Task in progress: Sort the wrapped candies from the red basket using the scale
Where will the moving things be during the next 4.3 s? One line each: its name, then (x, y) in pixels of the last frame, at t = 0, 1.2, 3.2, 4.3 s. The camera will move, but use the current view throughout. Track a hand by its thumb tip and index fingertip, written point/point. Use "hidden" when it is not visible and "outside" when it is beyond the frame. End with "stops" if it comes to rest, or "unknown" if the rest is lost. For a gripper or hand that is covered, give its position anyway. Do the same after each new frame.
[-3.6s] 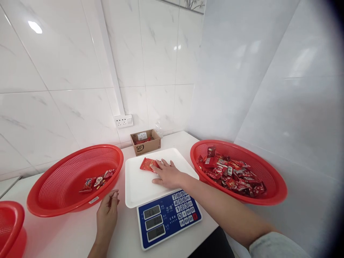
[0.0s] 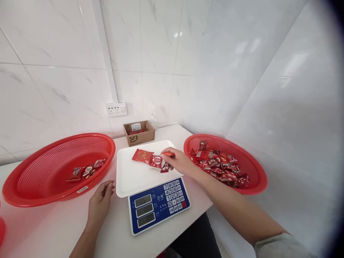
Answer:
dark red candy packet: (166, 167) (141, 170) stops
small orange-red candy packet: (168, 153) (158, 153) (158, 153) hidden
right hand: (162, 156)/(161, 155) (153, 171)/(150, 165) unknown

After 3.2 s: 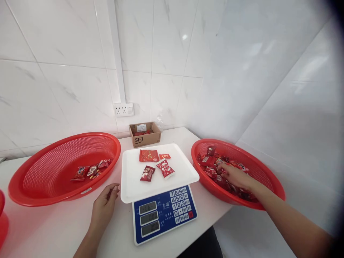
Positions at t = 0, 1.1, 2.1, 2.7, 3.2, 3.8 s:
red and white patterned candy packet: hidden (165, 150) (159, 160) (159, 160) (157, 163) (163, 159)

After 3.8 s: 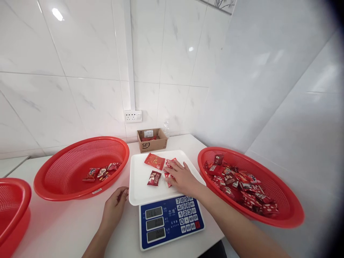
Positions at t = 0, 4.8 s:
red candy packet with white round logo: (169, 179) (175, 187)
left hand: (128, 191)/(130, 191) (188, 180)/(180, 170)

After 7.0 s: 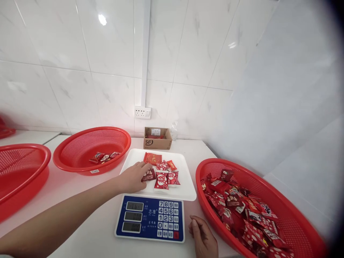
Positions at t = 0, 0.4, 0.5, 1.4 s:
dark red candy packet: (149, 175) (183, 237) (194, 241) (195, 227)
left hand: (142, 181)/(152, 171) (170, 242)/(189, 234) (183, 257)/(196, 244) (166, 179)/(163, 173)
right hand: (192, 221)/(189, 219) (185, 253)/(176, 209) (184, 234)/(180, 209) (192, 219)/(187, 215)

